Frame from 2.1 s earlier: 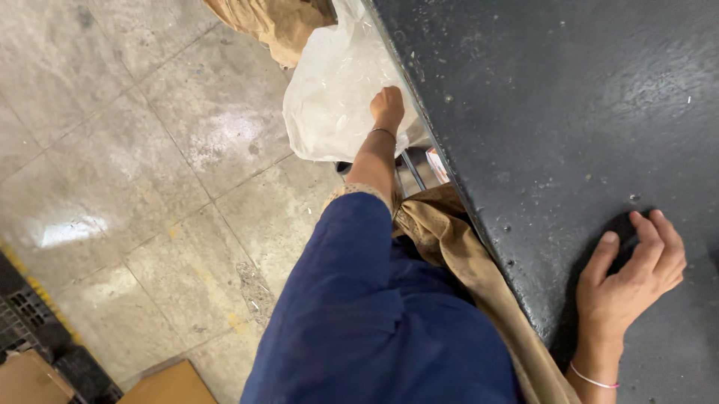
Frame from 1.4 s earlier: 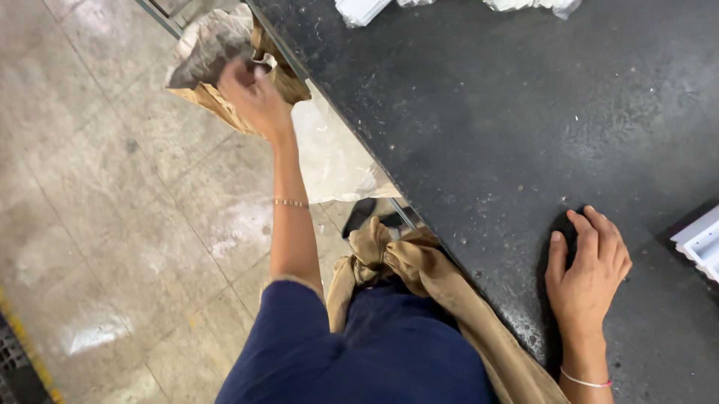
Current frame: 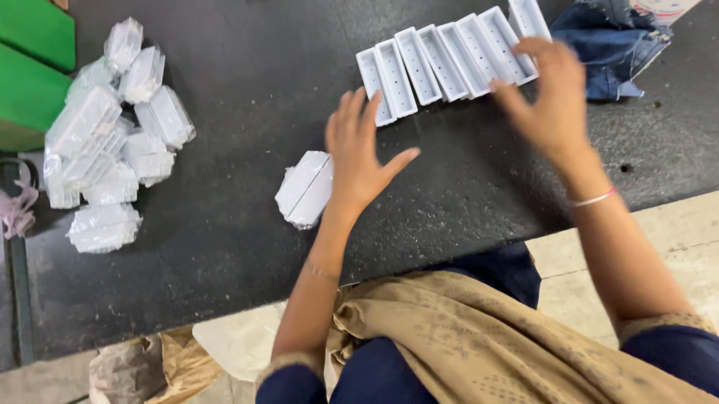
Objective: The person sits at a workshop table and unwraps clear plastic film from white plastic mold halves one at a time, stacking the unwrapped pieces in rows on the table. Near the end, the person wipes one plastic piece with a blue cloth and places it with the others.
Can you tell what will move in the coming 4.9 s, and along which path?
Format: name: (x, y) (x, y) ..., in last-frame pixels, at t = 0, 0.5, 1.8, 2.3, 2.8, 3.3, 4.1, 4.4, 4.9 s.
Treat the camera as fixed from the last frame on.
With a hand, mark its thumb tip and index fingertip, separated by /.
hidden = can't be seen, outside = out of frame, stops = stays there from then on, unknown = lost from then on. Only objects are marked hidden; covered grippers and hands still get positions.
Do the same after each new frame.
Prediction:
white plastic mold half: (375, 86) (370, 69) (378, 29) (384, 59) stops
white plastic mold half: (395, 79) (393, 64) (403, 16) (401, 55) stops
white plastic mold half: (418, 66) (418, 65) (422, 8) (425, 36) stops
white plastic mold half: (443, 63) (442, 66) (446, 8) (440, 35) stops
white plastic mold half: (464, 59) (463, 61) outside (467, 2) stops
white plastic mold half: (483, 53) (485, 54) outside outside stops
white plastic mold half: (507, 46) (507, 49) outside hidden hidden hidden hidden outside outside
white plastic mold half: (528, 19) (530, 37) outside hidden hidden hidden hidden outside outside
clear plastic wrapper: (306, 190) (306, 190) (306, 190) (306, 190) (328, 184) (354, 197) (370, 207) (374, 205) (399, 199)
left hand: (414, 153)/(373, 95) (448, 124)/(429, 65) (449, 61)/(448, 21) (434, 128)/(403, 80) (319, 199)/(284, 195) (367, 217)/(342, 206) (373, 219)/(365, 199) (371, 214)/(363, 204) (377, 205)/(372, 197)
right hand: (492, 91)/(515, 54) (489, 105)/(525, 52) (486, 35)/(496, 0) (496, 37)/(506, 0) (439, 88)/(439, 61) (386, 195)/(384, 175) (390, 203)/(378, 185) (389, 211)/(377, 188) (395, 207)/(385, 184)

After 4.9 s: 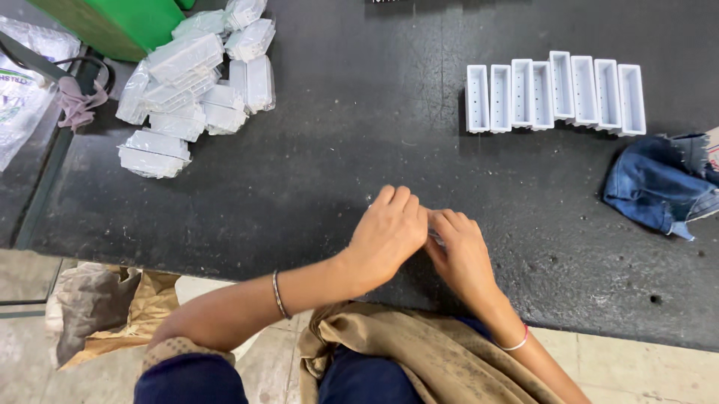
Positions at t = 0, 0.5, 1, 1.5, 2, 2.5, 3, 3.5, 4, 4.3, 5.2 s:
clear plastic wrapper: (433, 232) (422, 223) (414, 221) (411, 226) (419, 232) (424, 234) (428, 235) (430, 230) (427, 233) (416, 252) (432, 257)
left hand: (408, 229)/(407, 220) (407, 213)/(403, 207) (400, 212)/(397, 205) (392, 219)/(396, 212) (418, 239)/(410, 214) (422, 240)/(416, 220) (424, 235)/(421, 219) (422, 230)/(420, 223) (414, 229)/(421, 213) (393, 209)/(401, 202) (421, 245)/(428, 237)
right hand: (423, 238)/(422, 214) (419, 236)/(421, 211) (422, 237)/(417, 213) (417, 236)/(422, 216) (426, 246)/(430, 222) (436, 238)/(446, 235) (441, 246)/(441, 247) (440, 225)/(447, 222) (434, 249)/(448, 236) (424, 269)/(436, 256) (443, 272)/(452, 268)

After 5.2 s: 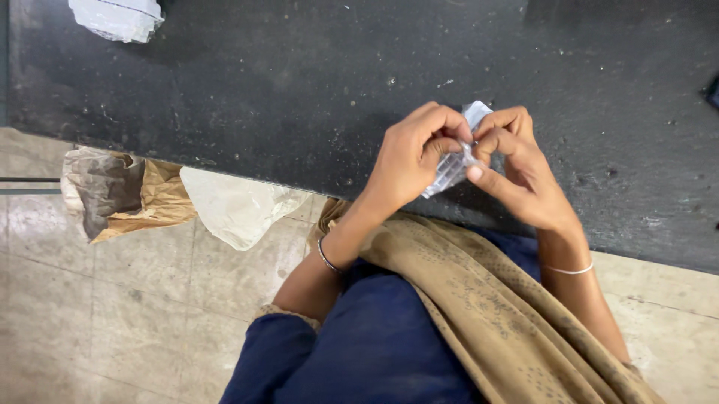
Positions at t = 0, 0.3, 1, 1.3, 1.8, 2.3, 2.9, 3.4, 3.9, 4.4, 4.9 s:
clear plastic wrapper: (458, 154) (413, 119) (439, 126) (432, 127) (433, 132) (432, 131) (421, 122) (430, 112) (411, 128) (423, 120) (404, 132)
left hand: (446, 139)/(457, 128) (396, 97)/(403, 84) (430, 92)/(426, 67) (421, 83)/(414, 60) (422, 116)/(415, 115) (414, 120)/(411, 118) (377, 97)/(378, 102) (397, 97)/(392, 85) (422, 93)/(413, 85) (420, 138)/(433, 111) (397, 144)/(409, 145)
right hand: (469, 173)/(480, 169) (517, 172)/(507, 181) (443, 142)/(450, 109) (442, 132)/(451, 110) (433, 139)/(440, 111) (431, 137)/(440, 111) (465, 127)/(463, 126) (494, 113)/(515, 116) (439, 121)/(425, 113) (458, 112)/(447, 103) (436, 134)/(422, 122)

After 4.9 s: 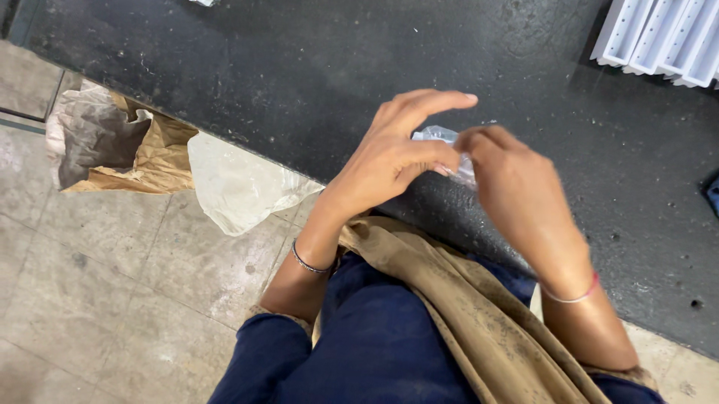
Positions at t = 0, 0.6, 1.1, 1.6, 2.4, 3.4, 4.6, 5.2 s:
clear plastic wrapper: (447, 153) (476, 134) (459, 131) (444, 133) (446, 152) (403, 133) (361, 123) (387, 141)
white plastic mold half: hidden hidden hidden (445, 151) (468, 162) hidden (601, 10) (601, 10)
white plastic mold half: hidden hidden hidden (408, 133) (427, 139) (380, 138) (544, 145) (526, 111)
left hand: (439, 162)/(453, 166) (430, 146)/(432, 114) (404, 140)/(402, 109) (414, 143)/(415, 114) (410, 119)/(410, 112) (336, 108)/(370, 102) (321, 85)/(327, 87) (392, 151)/(386, 137)
right hand: (474, 162)/(465, 148) (485, 191)/(510, 103) (444, 152)/(434, 133) (481, 176)/(488, 84) (464, 168)/(478, 142) unknown

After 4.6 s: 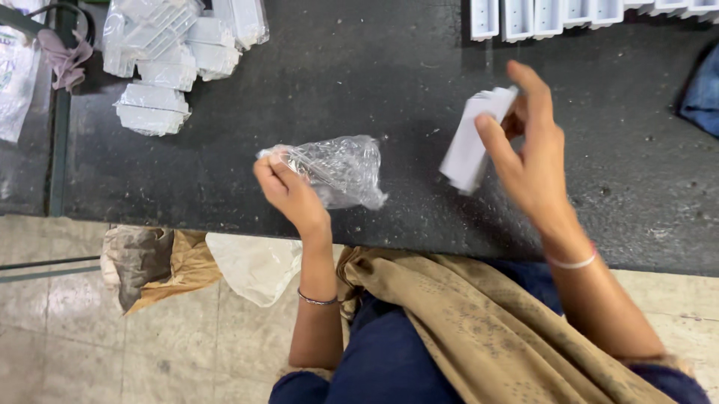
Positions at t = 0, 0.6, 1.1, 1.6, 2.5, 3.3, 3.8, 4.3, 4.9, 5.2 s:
clear plastic wrapper: (329, 173) (359, 179) (356, 176) (216, 244) hidden hidden hidden hidden hidden hidden
white plastic mold half: (476, 139) (455, 112) hidden hidden hidden (451, 23) stops
clear plastic wrapper: (152, 109) (152, 109) (152, 109) (152, 109) (152, 109) (152, 109) (152, 109) (178, 115) (374, 136) (385, 131)
left hand: (281, 156)/(288, 155) (367, 186)/(357, 176) (357, 199)/(360, 182) (221, 255)/(217, 246) (288, 195)/(277, 184) unknown
right hand: (474, 131)/(499, 87) (455, 174)/(449, 135) (405, 42)/outside (409, 119)/(413, 100) (381, 146)/(375, 122) (376, 148)/(367, 122) (368, 161)/(361, 134) (365, 163)/(359, 137) (415, 103)/(412, 94) (419, 117)/(425, 116)

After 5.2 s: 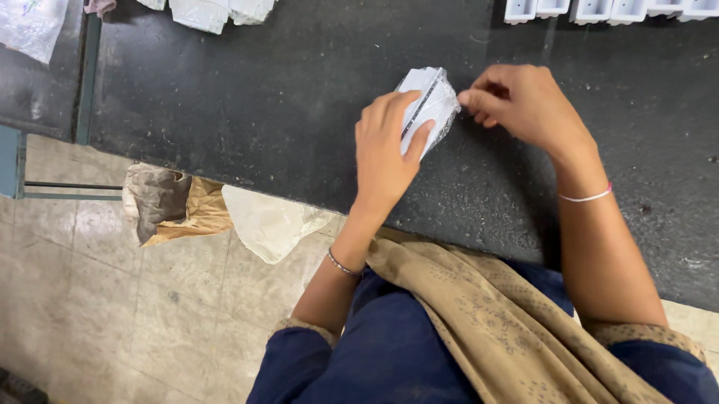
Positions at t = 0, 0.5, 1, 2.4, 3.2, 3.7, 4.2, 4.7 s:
clear plastic wrapper: (427, 109) (427, 101) (424, 98) (429, 120) (459, 146) (449, 146) (459, 153) (447, 154)
white plastic mold half: (436, 116) (442, 113) (435, 112) (429, 129) (458, 160) (446, 153) (449, 165) (426, 171)
white plastic mold half: (415, 92) (416, 84) (413, 83) (414, 98) (451, 131) (437, 128) stops
left hand: (428, 125)/(415, 96) (450, 122)/(443, 87) (441, 122)/(437, 91) (390, 90)/(395, 94) (458, 176)/(461, 153) (450, 203)/(435, 192) (452, 211)/(442, 198) (408, 148)/(403, 129)
right hand: (463, 97)/(469, 97) (467, 103)/(471, 116) (475, 76)/(481, 91) (465, 124)/(464, 111) (499, 179)/(504, 169) (451, 181)/(444, 160) (492, 177)/(493, 152) (453, 191)/(461, 163)

